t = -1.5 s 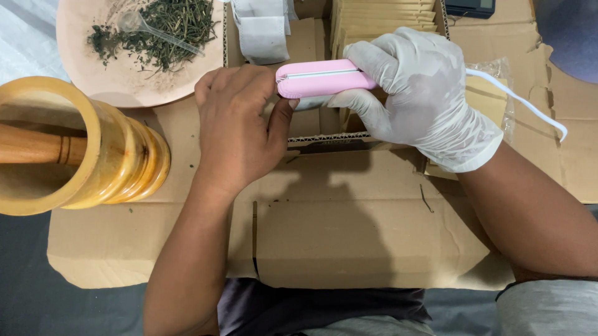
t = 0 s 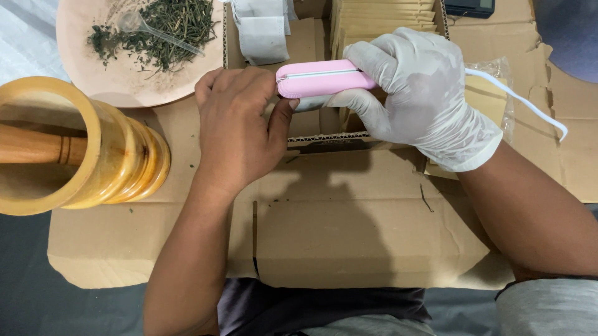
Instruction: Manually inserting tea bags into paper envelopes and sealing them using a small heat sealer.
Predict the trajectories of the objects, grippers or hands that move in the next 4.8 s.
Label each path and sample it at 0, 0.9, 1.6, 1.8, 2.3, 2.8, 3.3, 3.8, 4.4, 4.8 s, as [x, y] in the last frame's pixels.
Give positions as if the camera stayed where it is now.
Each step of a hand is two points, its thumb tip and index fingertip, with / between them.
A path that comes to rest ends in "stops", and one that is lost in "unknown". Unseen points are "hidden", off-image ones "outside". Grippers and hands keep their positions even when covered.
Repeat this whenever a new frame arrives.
pink mini heat sealer: [336, 78] [337, 78] [337, 78] [338, 78] [353, 63] [360, 192] [350, 196] [360, 191] stops
white filled tea bag: [311, 102] [311, 102] [311, 103] [311, 102] [311, 99] [314, 85] [315, 85] [311, 88] [311, 61] [327, 59]
left hand: [285, 100]/[291, 87] [280, 103]/[289, 99] [281, 101]/[289, 95] [279, 102]/[290, 100] [286, 98]/[282, 107] [292, 98]/[283, 103] [292, 98]/[284, 102] [291, 97]/[286, 101] [287, 104]/[281, 55] [288, 103]/[289, 76]
right hand: [332, 86]/[353, 59] [333, 89]/[350, 55] [331, 89]/[351, 55] [332, 89]/[349, 56] [341, 90]/[365, 24] [351, 224]/[362, 164] [352, 200]/[366, 175] [326, 78]/[311, 84] [356, 57]/[308, 48] [354, 45]/[328, 39]

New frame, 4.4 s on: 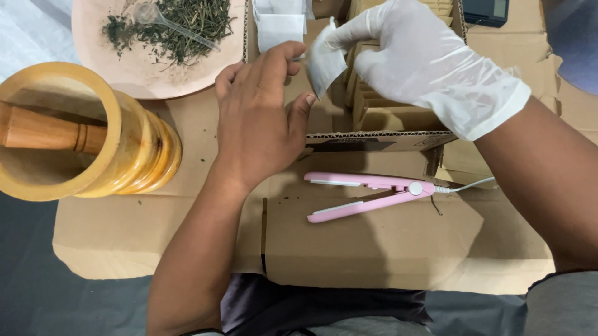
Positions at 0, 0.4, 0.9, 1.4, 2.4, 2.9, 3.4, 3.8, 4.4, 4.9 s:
white filled tea bag: [325, 62] [341, 59] [349, 51] stops
brown paper envelope: [499, 115] [499, 115] [499, 115] [499, 115] [485, 143] [535, 117] [380, 56] [329, 78] [319, 73] [321, 70]
left hand: [303, 102]/[302, 53] [305, 100]/[308, 74] [345, 97]/[328, 70] [470, 141]/[491, 131] [467, 134]/[467, 136] [531, 153]/[515, 87] [387, 74]/outside [335, 81]/[332, 18] [333, 68]/[301, 28] [336, 70]/[292, 36]
right hand: [375, 58]/[326, 47] [373, 47]/[346, 39] [392, 66]/[384, 47] [510, 142]/[508, 124] [487, 117]/[491, 101] [547, 62]/[574, 74] [387, 19]/[421, 9] [335, 54]/[347, 23] [346, 56]/[345, 20] [341, 54]/[347, 16]

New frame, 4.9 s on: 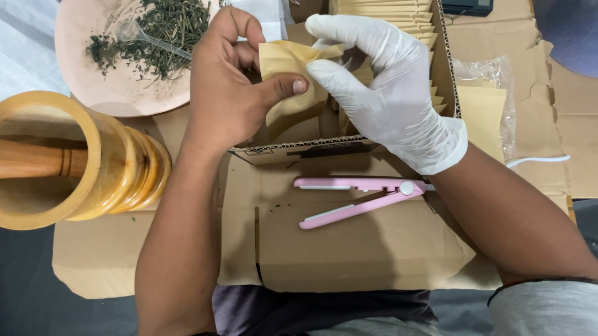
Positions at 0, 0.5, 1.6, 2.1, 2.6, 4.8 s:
brown paper envelope: [297, 79] [291, 79] [303, 54] [299, 53] [306, 56] [299, 63]
left hand: [312, 78]/[264, 49] [308, 71]/[252, 43] [317, 109]/[283, 8] [317, 102]/[269, 7] [313, 108]/[289, 15] [324, 107]/[283, 23]
right hand: [314, 64]/[316, 25] [311, 66]/[303, 35] [329, 45]/[329, 43] [318, 82]/[311, 45] [319, 73]/[324, 64] [352, 31]/[346, 17]

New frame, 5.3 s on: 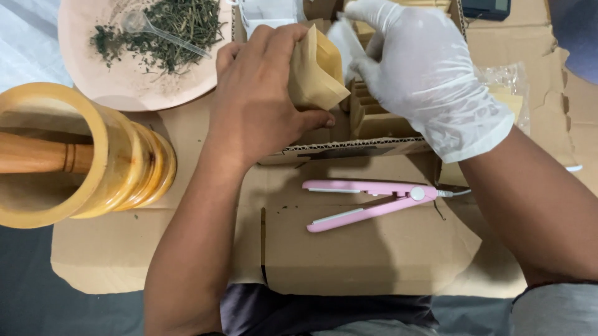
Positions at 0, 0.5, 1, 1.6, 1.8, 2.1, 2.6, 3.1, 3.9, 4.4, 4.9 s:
white filled tea bag: [345, 47] [360, 17] [378, 39] [370, 44] [368, 42] [354, 39] [366, 37] [367, 35] [353, 42] [344, 44] [340, 51]
left hand: [333, 124]/[305, 33] [332, 124]/[302, 32] [326, 119]/[304, 31] [325, 125]/[316, 33] [329, 128]/[317, 29] [332, 126]/[311, 33] [333, 125]/[313, 32] [328, 122]/[311, 25] [326, 125]/[309, 18] stops
right hand: [357, 63]/[346, 26] [411, 18]/[429, 5] [402, 45]/[407, 54] [393, 36]/[400, 42] [396, 26]/[398, 51] [369, 35]/[390, 47] [348, 42]/[357, 45] [360, 39]/[371, 16] [351, 46]/[381, 36] [345, 47]/[374, 56] [344, 54]/[368, 50]

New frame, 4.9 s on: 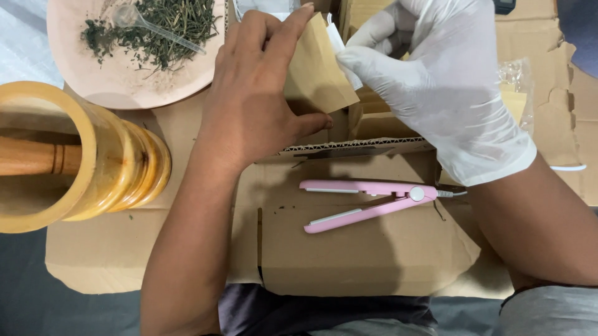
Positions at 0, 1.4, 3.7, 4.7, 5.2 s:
brown paper envelope: [318, 67] [319, 65] [338, 49] [316, 68] [309, 77]
left hand: [326, 125]/[305, 11] [328, 116]/[315, 3] [320, 110]/[307, 3] [310, 98]/[305, 60] [310, 89]/[300, 64]
right hand: [343, 52]/[369, 48] [328, 87]/outside [333, 45]/outside [336, 64]/[359, 46] [320, 71]/[341, 32]

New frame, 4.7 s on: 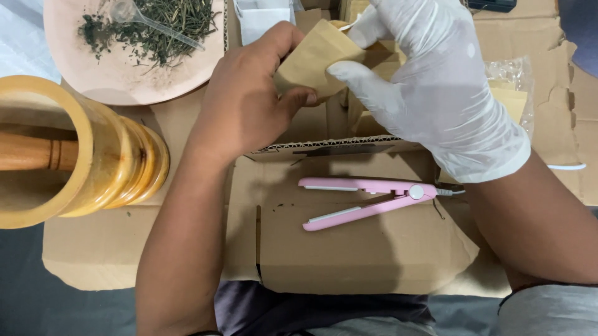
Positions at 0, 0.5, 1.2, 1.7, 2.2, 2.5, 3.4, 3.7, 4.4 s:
brown paper envelope: [316, 63] [309, 72] [307, 70] [309, 74] [306, 81] [305, 76] [304, 84] [310, 78] [309, 73]
left hand: [309, 94]/[305, 56] [309, 84]/[300, 60] [308, 73]/[296, 41] [319, 75]/[309, 52] [322, 83]/[308, 67] [321, 76]/[297, 59] [320, 85]/[300, 66] [311, 72]/[293, 72] [327, 69]/[298, 56]
right hand: [336, 59]/[359, 41] [320, 66]/[341, 26] [346, 62]/[358, 56] [339, 61]/[338, 22] [341, 64]/[327, 5] [345, 62]/[324, 0] [342, 63]/[329, 59] [339, 69]/[329, 47] [335, 68]/[328, 74]

